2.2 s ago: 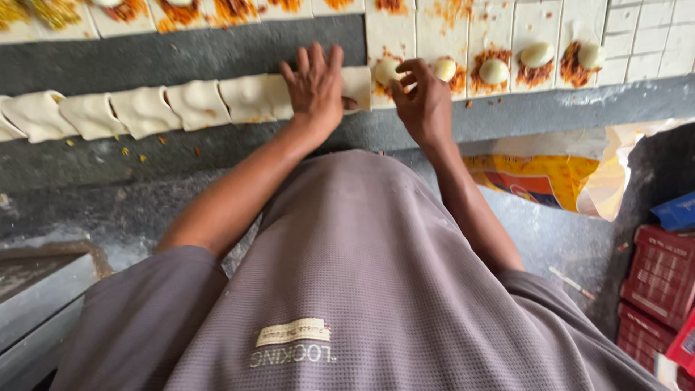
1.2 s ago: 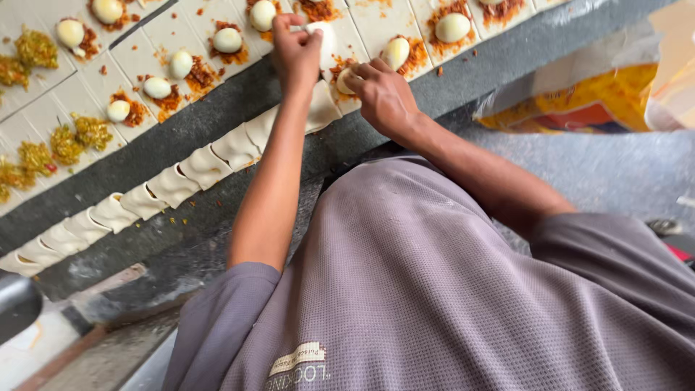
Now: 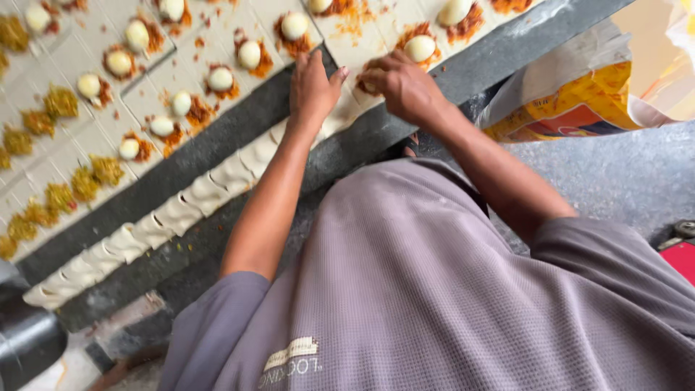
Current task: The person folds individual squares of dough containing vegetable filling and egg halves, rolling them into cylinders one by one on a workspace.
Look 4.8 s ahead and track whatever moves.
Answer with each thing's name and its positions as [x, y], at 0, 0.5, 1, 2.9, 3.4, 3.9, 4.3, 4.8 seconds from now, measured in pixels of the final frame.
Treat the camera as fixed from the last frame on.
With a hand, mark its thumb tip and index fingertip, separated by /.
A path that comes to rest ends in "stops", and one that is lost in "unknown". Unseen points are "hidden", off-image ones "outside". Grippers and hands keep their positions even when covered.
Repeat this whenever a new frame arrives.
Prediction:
dough square with egg half: [364, 65] [358, 73] [359, 78] [288, 161] stops
dough square with egg half: [414, 40] [414, 40] [414, 40] [379, 61] [372, 54] [366, 47] [351, 58] [349, 92]
left hand: [346, 76]/[319, 57] [335, 58]/[316, 42] [356, 50]/[347, 53] [370, 65]/[339, 50] unknown
right hand: [381, 90]/[360, 83] [380, 91]/[364, 82] [386, 94]/[372, 85] [389, 78]/[376, 63] unknown

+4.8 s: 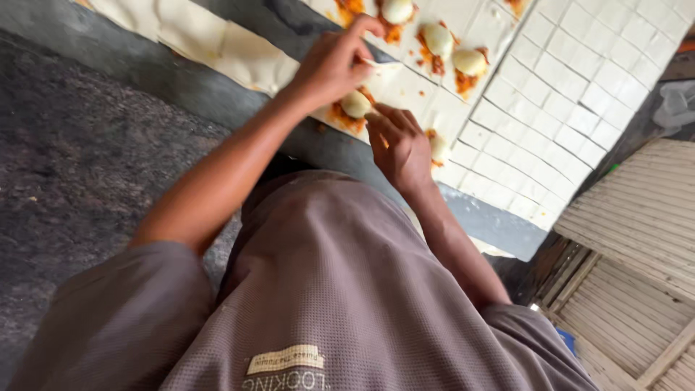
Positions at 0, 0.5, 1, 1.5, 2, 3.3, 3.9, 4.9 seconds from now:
dough square with egg half: [356, 98] [333, 114] [337, 110] [346, 121] [343, 113] [314, 106] stops
dough square with egg half: [404, 100] [404, 100] [404, 100] [404, 100] [404, 100] [364, 106] [366, 128] [360, 129]
dough square with egg half: [440, 136] [440, 136] [440, 136] [440, 136] [440, 136] [440, 136] [409, 130] [423, 126]
left hand: [369, 67]/[376, 35] [327, 96]/[328, 76] [342, 75]/[348, 46] [337, 128]/[349, 108] [344, 129]/[344, 65] [362, 87]/[364, 58] [368, 141]/[386, 83] [433, 109]/[442, 87]
right hand: [373, 126]/[371, 115] [379, 154]/[376, 141] [338, 135]/[323, 123] [393, 154]/[393, 147] [386, 137]/[388, 124] [367, 129]/[364, 121] [409, 151]/[421, 136] [416, 150]/[415, 139]

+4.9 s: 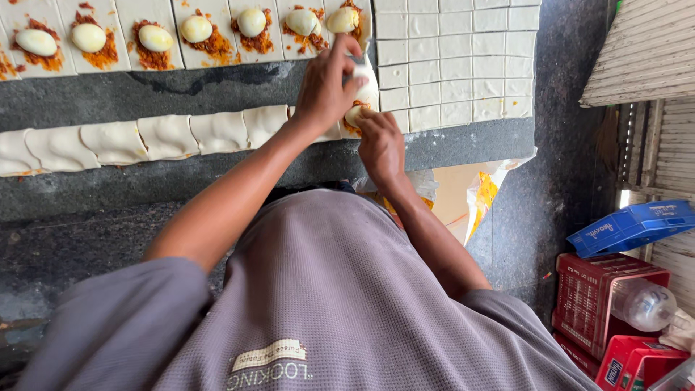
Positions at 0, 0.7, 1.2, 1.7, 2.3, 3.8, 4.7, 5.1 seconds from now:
dough square with egg half: [359, 101] [356, 136] [383, 201] [383, 201] [383, 201] [383, 201] hidden hidden
left hand: [360, 82]/[353, 58] [370, 140]/[365, 80] [249, 237]/[189, 225] [140, 331]/[101, 342] outside outside [80, 33]/outside [64, 30]/outside
right hand: [366, 125]/[359, 117] [404, 125]/[406, 121] [263, 192]/[260, 187] [161, 319]/[145, 305] outside [104, 71]/[128, 89] [120, 75]/[135, 96] [129, 61]/[147, 78]

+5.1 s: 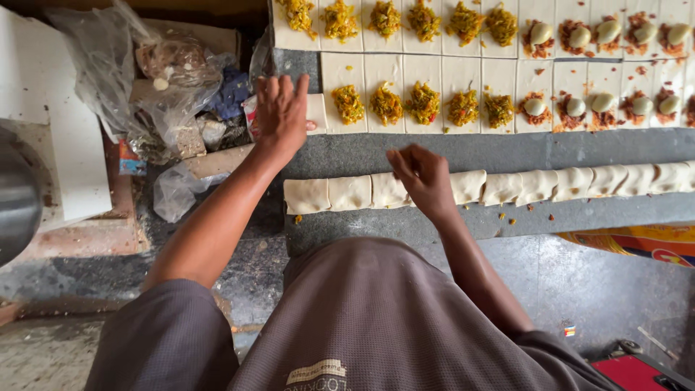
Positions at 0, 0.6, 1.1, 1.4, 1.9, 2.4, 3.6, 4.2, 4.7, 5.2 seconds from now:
dough square with yellow vegetable filling: [301, 114] [260, 106] stops
dough square with yellow vegetable filling: [346, 97] [332, 49] [347, 60] [370, 71] [372, 74] [368, 74] [314, 113] stops
dough square with yellow vegetable filling: [384, 97] [384, 97] [384, 97] [384, 97] [384, 97] [384, 97] [351, 98] [371, 89] [364, 124] [343, 117]
left hand: [308, 125]/[299, 74] [313, 55]/[302, 55] [327, 105]/[337, 83] [349, 109]/[352, 72] [354, 60]/[347, 57] [364, 54]/[354, 55] [342, 86]/[321, 69] [344, 75]/[341, 53] [358, 134]/[356, 92] [347, 115]/[338, 74]
right hand: [389, 154]/[393, 165] [329, 117]/[330, 98] [380, 124]/[381, 115] [377, 138]/[376, 129] [359, 121]/[353, 96] [372, 125]/[358, 105] [355, 115]/[358, 94] [366, 143]/[366, 131] [402, 159]/[405, 151] [390, 141]/[393, 126]

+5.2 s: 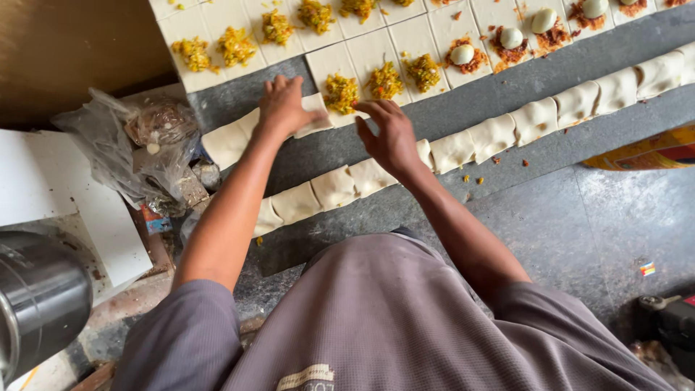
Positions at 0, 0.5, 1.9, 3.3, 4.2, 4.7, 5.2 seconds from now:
dough square with yellow vegetable filling: [309, 114] [299, 99] stops
dough square with yellow vegetable filling: [338, 87] [328, 84] [331, 74] [372, 73] [385, 101] stops
dough square with yellow vegetable filling: [382, 74] [382, 74] [382, 74] [382, 74] [410, 35] [435, 44] [425, 65]
left hand: [321, 109]/[298, 74] [308, 50]/[291, 46] [332, 64]/[330, 63] [372, 89]/[345, 40] [377, 11]/[367, 12] [405, 65]/[406, 45] [403, 63]/[403, 44]
right hand: [358, 121]/[356, 105] [332, 117]/[328, 104] [380, 115]/[378, 102] [465, 110]/[462, 100] [402, 84]/[394, 62] [462, 90]/[463, 77] [476, 103]/[474, 91]

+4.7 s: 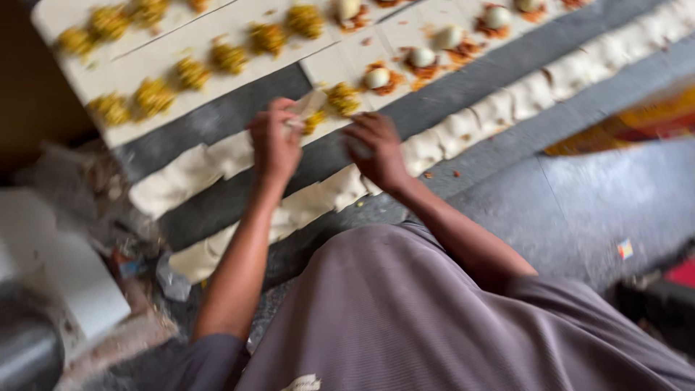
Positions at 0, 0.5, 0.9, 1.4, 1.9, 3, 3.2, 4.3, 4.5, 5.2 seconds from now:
dough square with yellow vegetable filling: [308, 113] [305, 131] [294, 154] [289, 157] [284, 175] [91, 264] stops
dough square with yellow vegetable filling: [339, 91] [339, 91] [339, 91] [339, 91] [339, 91] [298, 149] [292, 146] [268, 151] [268, 154] [223, 199]
left hand: [295, 127]/[289, 111] [293, 127]/[287, 111] [291, 126]/[283, 120] [295, 125]/[286, 117] [299, 127]/[295, 123] [277, 132]/[261, 132] [266, 115]/[256, 121] [288, 150]/[267, 124] [293, 154]/[256, 119] [233, 135]/[221, 138]
right hand: [350, 147]/[346, 136] [364, 158]/[360, 146] [299, 185]/[286, 168] [312, 184]/[294, 170] [314, 179]/[300, 169] [305, 174]/[297, 160] [305, 178]/[301, 168] [352, 192]/[351, 183] [369, 203]/[368, 196] [252, 182]/[236, 175]

